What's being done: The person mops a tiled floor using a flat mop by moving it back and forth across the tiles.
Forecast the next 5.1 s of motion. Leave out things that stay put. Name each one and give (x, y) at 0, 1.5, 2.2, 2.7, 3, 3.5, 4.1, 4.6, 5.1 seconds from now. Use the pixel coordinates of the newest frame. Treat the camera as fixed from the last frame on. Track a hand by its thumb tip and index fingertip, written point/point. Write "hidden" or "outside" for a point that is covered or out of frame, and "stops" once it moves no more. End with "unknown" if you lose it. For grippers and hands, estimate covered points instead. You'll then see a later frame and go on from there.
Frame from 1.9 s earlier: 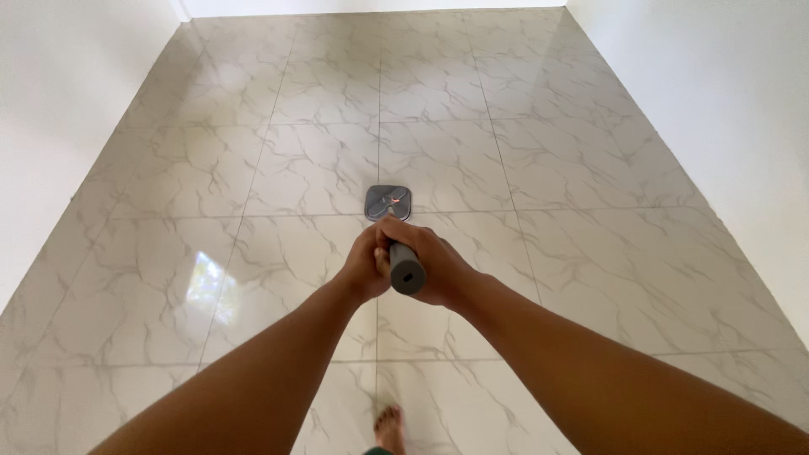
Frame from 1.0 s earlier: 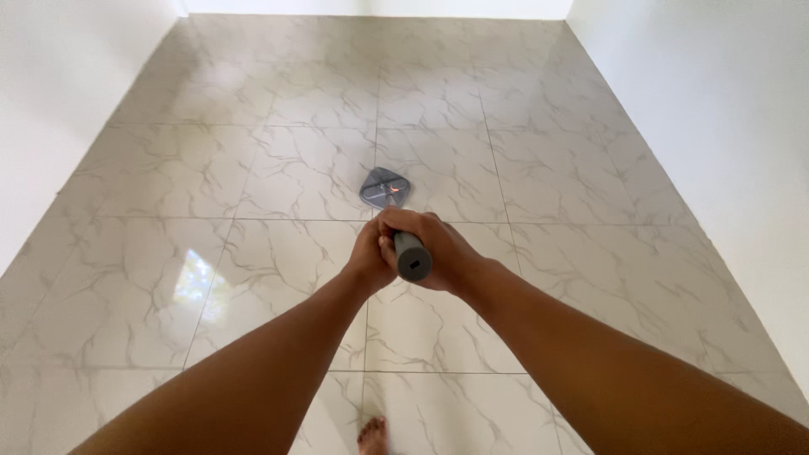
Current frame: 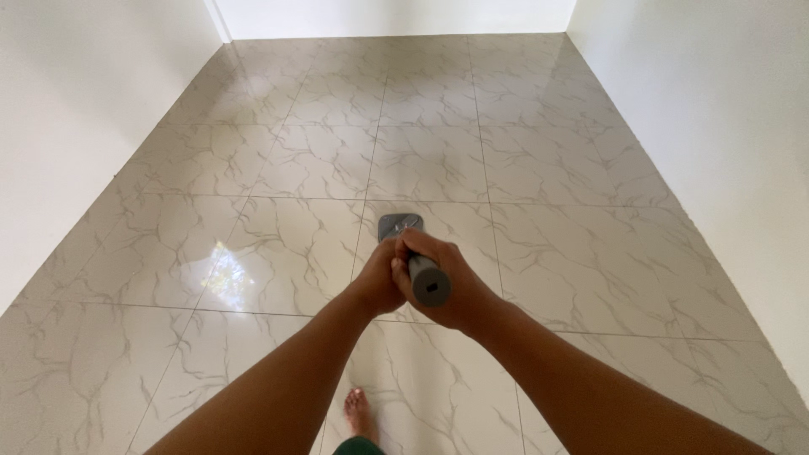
gray flat mop: (425, 274) (429, 244) (426, 241) (454, 258) (477, 237) (483, 249) (477, 257) (478, 272) (508, 255)
left hand: (424, 267)/(426, 267) (419, 241)/(429, 227) (440, 230)/(432, 230) (453, 252)/(447, 238) (470, 232)/(470, 213) (459, 238)/(466, 222) (452, 258)/(464, 234) (463, 267)/(463, 243) (488, 263)/(478, 261)
right hand: (393, 266)/(404, 263) (397, 241)/(405, 243) (401, 233)/(409, 237) (418, 254)/(429, 252) (440, 227)/(451, 228) (453, 231)/(460, 227) (448, 250)/(451, 247) (443, 267)/(450, 263) (458, 268)/(468, 270)

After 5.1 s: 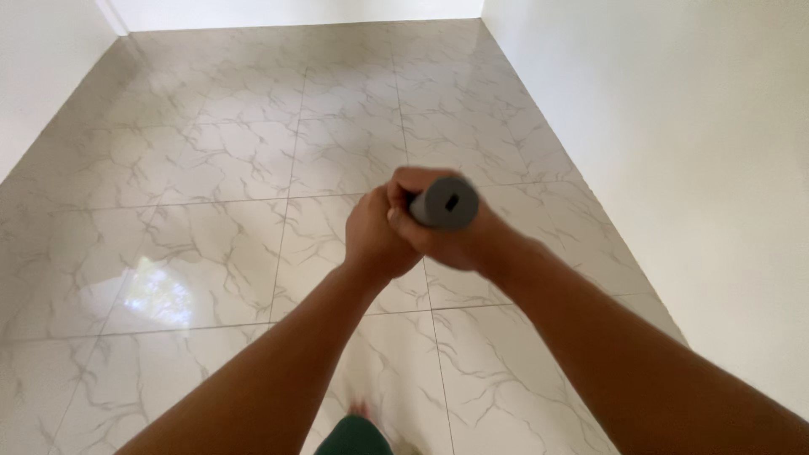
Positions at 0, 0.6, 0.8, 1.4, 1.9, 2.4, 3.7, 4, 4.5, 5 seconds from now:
gray flat mop: (440, 205) (438, 185) (437, 213) (441, 260) (423, 204) (424, 217) (416, 221) (427, 227) (433, 239) (448, 208)
left hand: (424, 218)/(415, 217) (435, 201)/(435, 201) (431, 228)/(426, 227) (430, 252)/(435, 236) (423, 260)/(380, 205) (390, 281)/(350, 232) (416, 272)/(383, 201) (423, 263)/(391, 193) (408, 281)/(383, 214) (403, 294)/(375, 227)
right hand: (394, 217)/(403, 217) (392, 211)/(403, 208) (395, 226)/(402, 226) (404, 245)/(413, 243) (398, 203)/(404, 201) (396, 217)/(408, 214) (382, 217)/(391, 222) (394, 224)/(402, 225) (406, 231)/(415, 231) (424, 208)/(431, 205)

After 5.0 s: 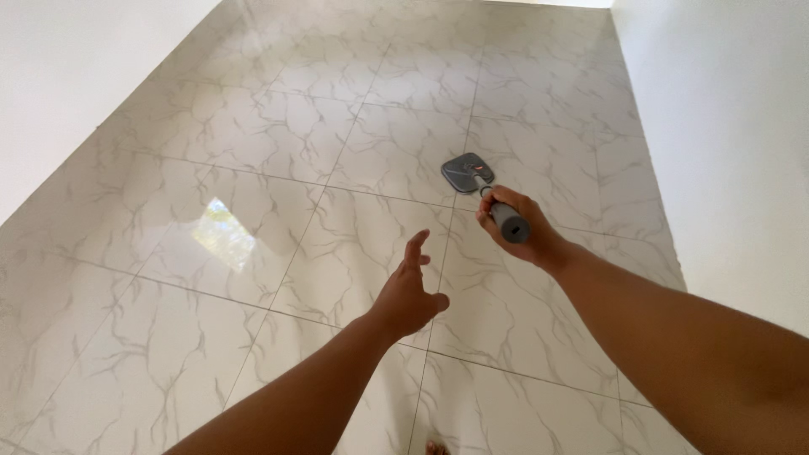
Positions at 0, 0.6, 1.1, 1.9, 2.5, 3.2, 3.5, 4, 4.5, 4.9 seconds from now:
gray flat mop: (506, 219) (504, 243) (482, 268) (513, 252) (505, 259) (512, 259) (519, 279) (584, 304) (570, 343) (573, 300)
left hand: (443, 302)/(425, 228) (448, 299)/(432, 232) (480, 296)/(453, 224) (483, 303)/(465, 233) (465, 308)/(448, 240) (469, 311)/(456, 251) (486, 326)/(464, 251) (531, 337)/(512, 254) (546, 322)/(548, 275) (514, 323)/(500, 230)
right hand: (479, 214)/(487, 212) (476, 234)/(486, 233) (450, 264)/(465, 263) (479, 241)/(493, 241) (478, 254)/(489, 250) (482, 247)/(495, 246) (480, 263)/(498, 269) (532, 265)/(542, 283) (532, 307)/(542, 308) (539, 281)/(542, 274)

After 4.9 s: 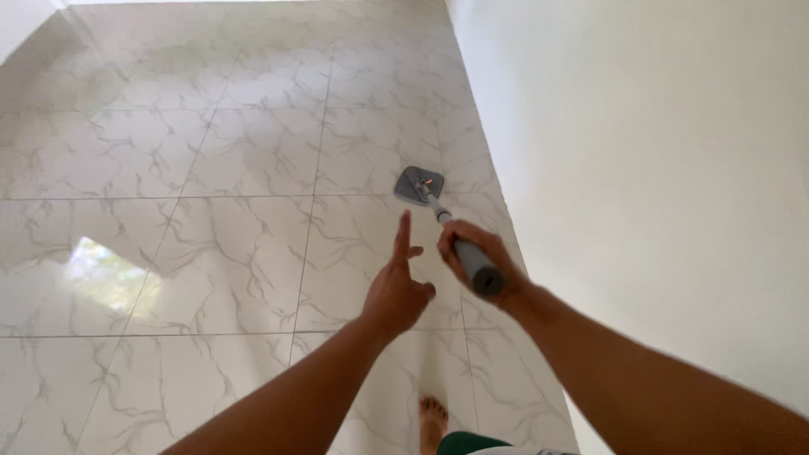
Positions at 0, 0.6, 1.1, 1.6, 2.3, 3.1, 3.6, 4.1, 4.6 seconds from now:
gray flat mop: (471, 260) (455, 206) (455, 283) (502, 255) (501, 276) (462, 257) (469, 275) (558, 248) (602, 247)
left hand: (427, 291)/(401, 210) (408, 312)/(379, 233) (430, 308)/(398, 226) (479, 301)/(442, 214) (473, 304)/(461, 238) (441, 309)/(417, 239) (460, 299)/(437, 224) (589, 269)/(561, 193) (624, 268)/(606, 233)
right hand: (442, 249)/(443, 243) (431, 202)/(438, 203) (424, 269)/(433, 265) (451, 237)/(459, 248) (462, 252)/(472, 258) (437, 258)/(442, 255) (451, 245)/(450, 260) (502, 241)/(501, 227) (527, 241)/(538, 230)

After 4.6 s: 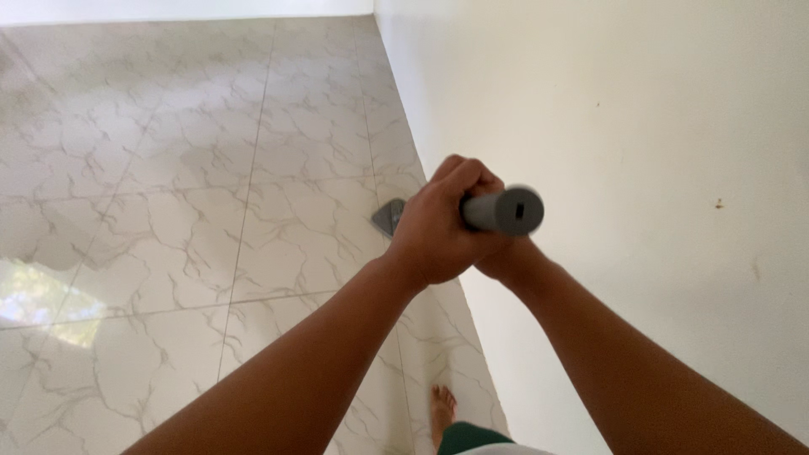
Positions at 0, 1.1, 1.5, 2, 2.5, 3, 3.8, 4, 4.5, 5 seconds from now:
gray flat mop: (493, 211) (431, 216) (443, 225) (482, 243) (546, 239) (631, 266) (561, 312) (522, 289) (488, 262) (472, 270)
left hand: (509, 226)/(492, 196) (461, 228)/(433, 183) (475, 250)/(441, 195) (498, 269)/(469, 204) (595, 268)/(539, 223) (732, 311)/(655, 270) (578, 327)/(579, 281) (557, 299)/(543, 258) (535, 269)/(506, 230) (501, 277)/(485, 233)
right hand: (432, 213)/(442, 202) (404, 225)/(399, 209) (408, 242)/(406, 218) (439, 249)/(436, 229) (496, 250)/(497, 239) (553, 282)/(563, 285) (503, 305)/(514, 274) (483, 293)/(485, 264) (460, 256)/(452, 236) (454, 232)/(437, 232)

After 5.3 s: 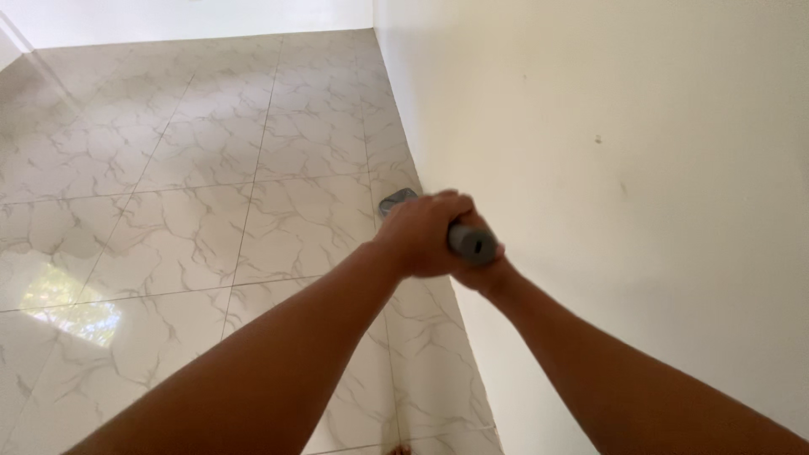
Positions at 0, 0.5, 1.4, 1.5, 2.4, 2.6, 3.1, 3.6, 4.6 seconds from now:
gray flat mop: (465, 240) (525, 311) (471, 317) (461, 307) (364, 259) (376, 255) (412, 267) (441, 298) (390, 223)
left hand: (486, 260)/(463, 235) (531, 330)/(507, 282) (473, 334)/(464, 298) (466, 320)/(457, 280) (393, 258)/(367, 232) (404, 253)/(381, 226) (449, 263)/(417, 245) (461, 317)/(430, 299) (413, 216)/(381, 235)
right hand: (437, 221)/(425, 214) (466, 301)/(461, 281) (421, 320)/(425, 292) (411, 307)/(417, 278) (345, 231)/(339, 226) (350, 260)/(351, 231) (379, 269)/(382, 251) (391, 320)/(396, 314) (344, 245)/(348, 236)

